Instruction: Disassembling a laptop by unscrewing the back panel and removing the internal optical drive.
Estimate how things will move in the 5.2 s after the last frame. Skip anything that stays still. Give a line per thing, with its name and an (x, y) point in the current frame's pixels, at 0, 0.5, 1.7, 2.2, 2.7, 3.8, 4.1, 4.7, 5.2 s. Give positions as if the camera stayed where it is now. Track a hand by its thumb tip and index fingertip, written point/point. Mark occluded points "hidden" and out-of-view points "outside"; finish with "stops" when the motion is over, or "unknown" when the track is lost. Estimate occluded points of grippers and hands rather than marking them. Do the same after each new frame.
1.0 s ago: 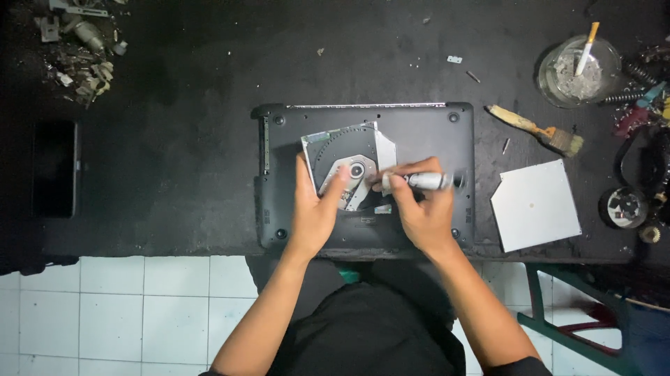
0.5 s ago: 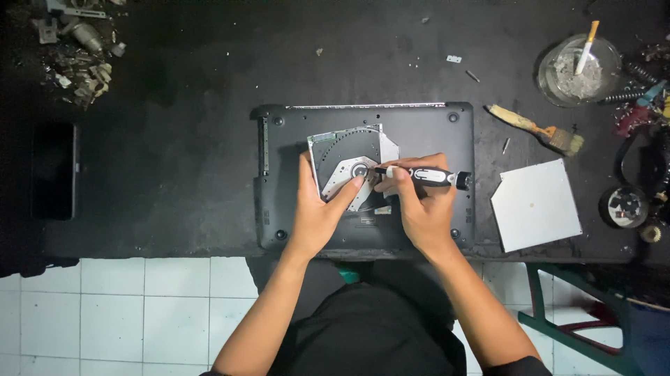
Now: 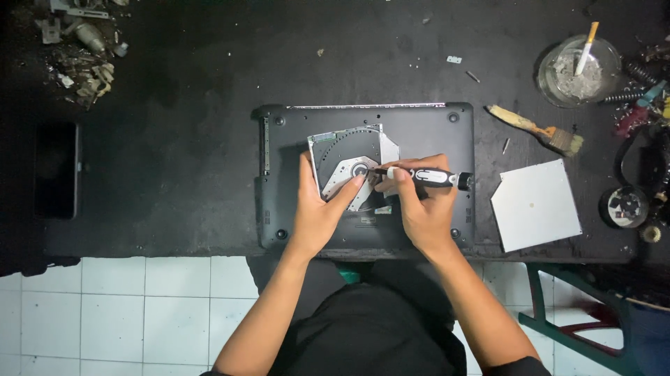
left hand: (364, 180)/(335, 144) (364, 180)/(336, 144) (364, 180)/(336, 142) (350, 171)/(333, 141) (362, 180)/(335, 144) (364, 179)/(334, 142) (362, 179)/(335, 142) (346, 170)/(328, 142) (365, 180)/(334, 142)

